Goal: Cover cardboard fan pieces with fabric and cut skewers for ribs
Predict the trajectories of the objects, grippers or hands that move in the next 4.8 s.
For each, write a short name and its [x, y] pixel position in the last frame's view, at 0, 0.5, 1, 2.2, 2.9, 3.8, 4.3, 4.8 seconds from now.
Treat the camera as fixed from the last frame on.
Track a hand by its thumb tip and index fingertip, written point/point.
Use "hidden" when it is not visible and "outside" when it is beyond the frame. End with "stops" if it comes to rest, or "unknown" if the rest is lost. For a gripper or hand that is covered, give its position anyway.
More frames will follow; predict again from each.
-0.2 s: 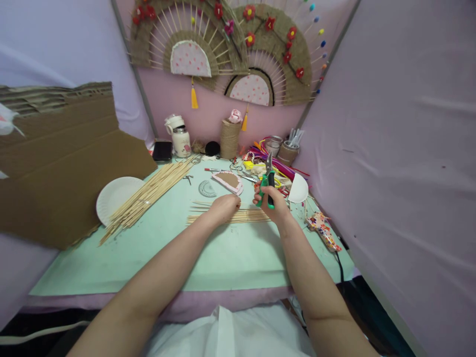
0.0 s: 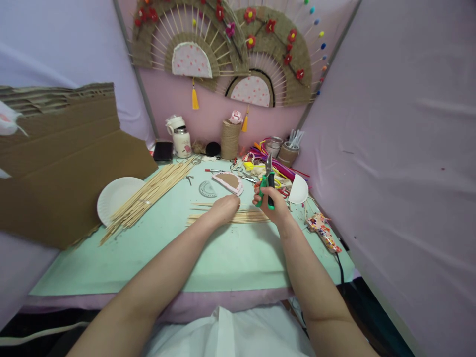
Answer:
green and black cutting pliers: [268, 181] [265, 182] [243, 196] [241, 201] [241, 201] [240, 208] [252, 190] [262, 183]
bamboo skewer: [223, 211] [204, 194] [200, 190] [204, 195] [204, 196] [202, 199] [199, 198] [207, 203]
left hand: [235, 206]/[237, 208] [217, 187]/[222, 189] [214, 176]/[217, 179] [224, 181]/[229, 180] [225, 181]/[229, 181] [224, 190]/[225, 193] [218, 190]/[217, 192] [225, 205]/[226, 209]
right hand: [260, 189]/[261, 183] [260, 194]/[256, 183] [243, 210]/[238, 202] [239, 214]/[234, 206] [239, 214]/[233, 206] [235, 218]/[239, 214] [249, 200]/[247, 197] [257, 193]/[255, 187]

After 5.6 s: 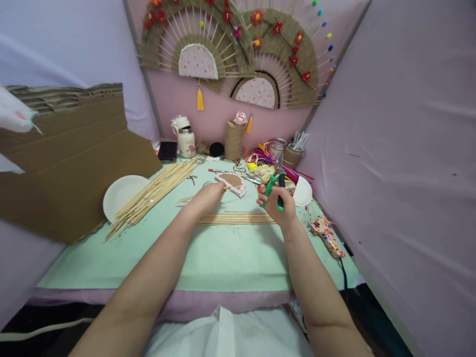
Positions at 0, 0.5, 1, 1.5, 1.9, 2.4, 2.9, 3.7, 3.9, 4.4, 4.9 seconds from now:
green and black cutting pliers: [277, 179] [263, 186] [247, 199] [246, 201] [246, 201] [245, 201] [245, 202] [244, 202] [244, 202] [243, 206] [242, 208]
bamboo skewer: [208, 197] [204, 190] [204, 189] [206, 192] [205, 193] [206, 194] [206, 194] [206, 195] [206, 195] [203, 199] [201, 200]
left hand: [221, 192]/[224, 194] [219, 178]/[222, 181] [219, 180]/[228, 175] [225, 183]/[234, 177] [226, 184]/[233, 181] [226, 184]/[231, 184] [226, 185]/[231, 186] [227, 186]/[230, 187] [226, 186]/[230, 188] [225, 191]/[230, 189] [220, 193]/[227, 193]
right hand: [272, 188]/[267, 183] [260, 196]/[255, 188] [245, 212]/[240, 205] [243, 213]/[239, 205] [243, 213]/[238, 205] [242, 213]/[238, 207] [241, 214]/[238, 207] [241, 213]/[238, 208] [241, 214]/[238, 209] [240, 217]/[242, 213] [239, 218]/[243, 215]

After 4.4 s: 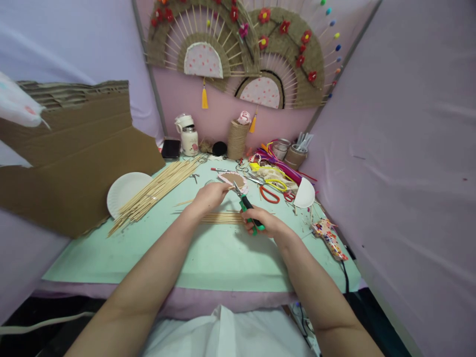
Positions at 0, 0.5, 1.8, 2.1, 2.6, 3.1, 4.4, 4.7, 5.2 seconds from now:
green and black cutting pliers: [246, 205] [245, 207] [272, 185] [272, 184] [276, 183] [254, 193] [248, 200] stops
bamboo skewer: [206, 197] [204, 198] [213, 207] [213, 207] hidden hidden hidden hidden hidden
bamboo skewer: hidden hidden hidden [226, 213] [215, 200] [206, 189] [210, 191] stops
left hand: [227, 190]/[233, 188] [223, 192]/[230, 192] [238, 208]/[238, 209] [237, 209]/[237, 213] [232, 197]/[233, 201] [220, 181]/[226, 181] [228, 184]/[234, 184] stops
right hand: [243, 216]/[245, 213] [242, 217]/[246, 214] [264, 192]/[265, 189] [263, 192]/[265, 188] [267, 191]/[268, 185] [252, 205]/[248, 200] [245, 211]/[242, 206] stops

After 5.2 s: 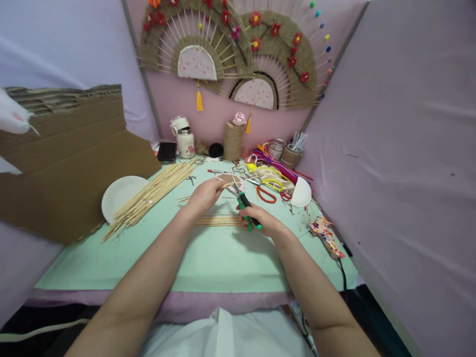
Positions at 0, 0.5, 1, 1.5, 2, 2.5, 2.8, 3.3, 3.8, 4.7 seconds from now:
green and black cutting pliers: [244, 202] [242, 207] [247, 200] [260, 188] [267, 187] [265, 187] [266, 187] [269, 185] [266, 186] [281, 183]
bamboo skewer: [206, 193] [202, 197] [202, 197] [205, 199] [216, 208] [171, 205] [171, 208] hidden hidden hidden
left hand: [224, 187]/[229, 188] [220, 193]/[227, 193] [219, 194]/[222, 197] [222, 199]/[221, 200] [231, 213]/[235, 214] [198, 194]/[193, 193] [197, 198]/[194, 194] [225, 196]/[226, 195] [193, 189]/[194, 187] [236, 210]/[238, 214]
right hand: [240, 213]/[240, 209] [238, 216]/[243, 216] [243, 205]/[247, 206] [253, 196]/[255, 191] [258, 192]/[260, 188] [256, 193]/[258, 189] [257, 192]/[260, 188] [259, 191]/[262, 187] [257, 192]/[260, 188] [272, 189]/[269, 184]

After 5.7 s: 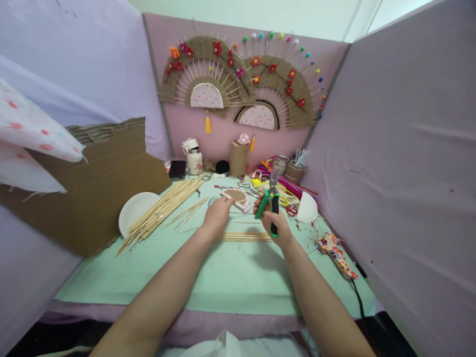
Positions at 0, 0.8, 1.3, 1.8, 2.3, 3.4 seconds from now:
green and black cutting pliers: [271, 201] [248, 216] [248, 216] [247, 217] [248, 218] [247, 225]
left hand: [228, 206]/[236, 203] [227, 196]/[233, 193] [232, 200]/[238, 199] [231, 202]/[239, 199] [232, 201]/[239, 200] [231, 208]/[237, 208]
right hand: [266, 212]/[261, 199] [247, 227]/[243, 222] [246, 228]/[242, 222] [245, 229]/[242, 223] [244, 229]/[241, 224] [242, 231]/[246, 230]

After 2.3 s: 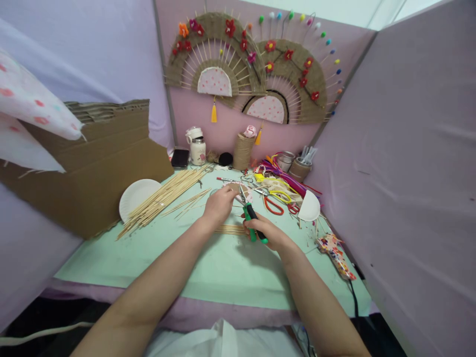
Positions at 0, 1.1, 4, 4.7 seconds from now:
green and black cutting pliers: [250, 212] [249, 219] [264, 204] [269, 197]
right hand: [245, 223]/[242, 218] [243, 225]/[247, 224] [262, 212]/[256, 202] [262, 202]/[260, 196]

